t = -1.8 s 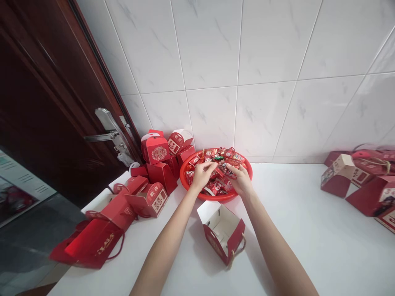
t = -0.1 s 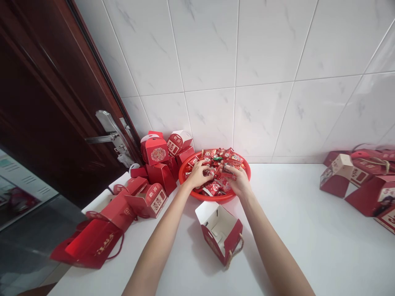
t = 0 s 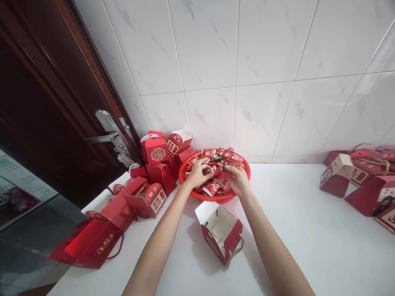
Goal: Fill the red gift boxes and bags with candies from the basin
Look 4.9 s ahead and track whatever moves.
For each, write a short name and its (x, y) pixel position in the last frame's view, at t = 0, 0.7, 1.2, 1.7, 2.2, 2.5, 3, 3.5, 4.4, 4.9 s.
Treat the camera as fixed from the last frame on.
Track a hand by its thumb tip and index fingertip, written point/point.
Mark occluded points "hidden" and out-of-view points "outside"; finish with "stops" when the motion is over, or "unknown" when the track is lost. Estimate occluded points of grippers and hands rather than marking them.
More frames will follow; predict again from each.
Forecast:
left hand: (212, 174)/(211, 170) (217, 164)/(212, 164) (208, 157)/(208, 162) (213, 181)/(212, 173) (212, 171)/(211, 166) (205, 165)/(206, 165) (191, 172)/(194, 172) (196, 178)/(196, 172) (194, 156)/(194, 151) (190, 160)/(192, 154)
right hand: (224, 165)/(226, 163) (218, 169)/(218, 166) (218, 169)/(220, 164) (220, 166)/(222, 164) (216, 170)/(218, 166) (214, 171)/(216, 167) (220, 165)/(221, 164) stops

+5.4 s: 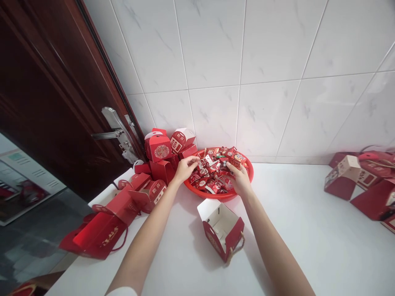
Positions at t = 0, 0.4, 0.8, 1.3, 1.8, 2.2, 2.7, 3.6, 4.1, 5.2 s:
flat red snack packet: hidden hidden hidden hidden hidden hidden hidden (251, 166) (239, 167) (234, 173)
red and white wrapped candy: hidden hidden (203, 172) (199, 163) (202, 165) (206, 166) (205, 166) (215, 217) (223, 231) (223, 231)
small dark wrapped candy: hidden hidden hidden hidden hidden hidden hidden (237, 171) (225, 175) (221, 178)
left hand: (198, 162)/(200, 160) (199, 165)/(203, 164) (205, 175)/(206, 165) (204, 165)/(201, 160) (210, 164)/(208, 158) (214, 165)/(212, 159) (212, 165)/(209, 159) (221, 214)/(223, 216) (220, 185)/(224, 172) (219, 179)/(219, 173)
right hand: (226, 161)/(227, 161) (228, 160)/(229, 160) (229, 159)/(232, 159) (229, 159)/(231, 160) (229, 159)/(230, 159) (227, 161)/(228, 160) (228, 161)/(227, 159) (237, 168)/(235, 163) (227, 170)/(225, 163) (220, 184)/(219, 177)

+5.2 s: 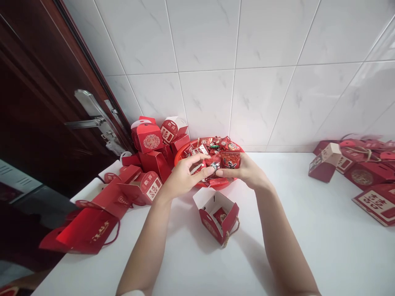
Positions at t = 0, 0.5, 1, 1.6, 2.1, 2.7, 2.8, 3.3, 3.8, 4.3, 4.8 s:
red gift box with tan rope handles: (218, 217) (218, 217) (218, 217) (218, 217) (218, 217) (218, 217) (218, 217) (218, 217) (218, 217) (218, 217) (236, 217)
flat red snack packet: (230, 160) (239, 159) (235, 168) (238, 163) (236, 164) (236, 162) (236, 168) (246, 194) (239, 205) hidden hidden
red wrapped candy: (212, 164) (215, 214) (220, 217) (220, 217) (220, 217) (220, 217) (220, 217) (220, 217) (220, 217) hidden hidden
small dark wrapped candy: (217, 166) (221, 166) (218, 179) (226, 221) (226, 221) (226, 221) (226, 221) hidden hidden hidden hidden
left hand: (214, 168)/(214, 162) (220, 207)/(226, 201) (218, 176)/(220, 169) (221, 194)/(226, 195) (214, 198)/(219, 199) (218, 202)/(231, 198) (217, 199)/(231, 195) (223, 196)/(236, 190) (217, 194)/(232, 191) (226, 193)/(235, 198) (216, 220)/(219, 227)
right hand: (216, 171)/(214, 165) (221, 170)/(224, 165) (220, 180)/(218, 170) (223, 173)/(225, 173) (223, 176)/(223, 161) (233, 158)/(226, 157) (236, 164)/(227, 160) (240, 190)/(238, 194) (242, 193)/(233, 197) (241, 189)/(237, 194) (240, 195)/(232, 189)

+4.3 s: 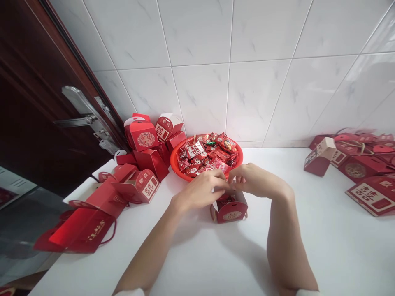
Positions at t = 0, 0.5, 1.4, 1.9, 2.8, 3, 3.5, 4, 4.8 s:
red gift box with tan rope handles: (230, 208) (229, 213) (228, 222) (221, 206) (234, 202) (238, 213) (231, 211) stops
left hand: (221, 189)/(230, 194) (212, 216)/(216, 223) (210, 239)/(214, 241) (206, 212)/(209, 219) (221, 204)/(223, 205) (225, 215)/(225, 222) unknown
right hand: (236, 185)/(233, 190) (236, 191)/(228, 186) (231, 197)/(215, 189) (229, 180)/(236, 183) (242, 185)/(252, 186) (244, 190)/(258, 188) (237, 187)/(242, 187) (234, 185)/(239, 187) (226, 189)/(233, 184)

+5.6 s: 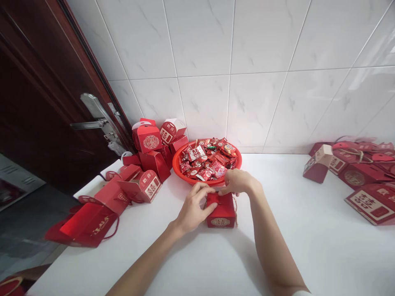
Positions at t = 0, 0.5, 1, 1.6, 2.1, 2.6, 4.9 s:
red gift box with tan rope handles: (221, 210) (220, 211) (220, 210) (231, 212) (226, 212) (222, 209) (328, 192)
left hand: (214, 201)/(215, 193) (213, 201)/(217, 199) (213, 200)/(215, 197) (219, 206)/(223, 205) (212, 209)/(218, 206) (214, 238)/(215, 196) (104, 192)/(109, 192)
right hand: (219, 195)/(226, 191) (226, 201)/(224, 198) (234, 200)/(233, 195) (241, 201)/(239, 196) (229, 203)/(222, 204) (208, 220)/(213, 218) unknown

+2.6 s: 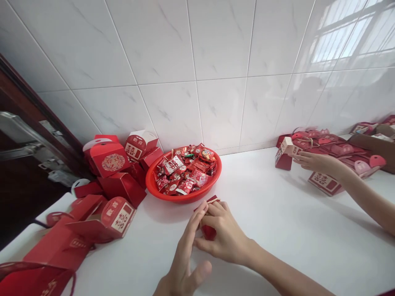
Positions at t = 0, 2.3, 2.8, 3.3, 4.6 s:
red gift box with tan rope handles: (210, 222) (297, 180) stops
red gift box with red cord handles: (31, 281) (31, 281) outside outside (207, 247)
left hand: (205, 263)/(200, 212) (39, 252)/(49, 248) (4, 291)/outside (8, 294)/(5, 289) (192, 241)/(194, 255)

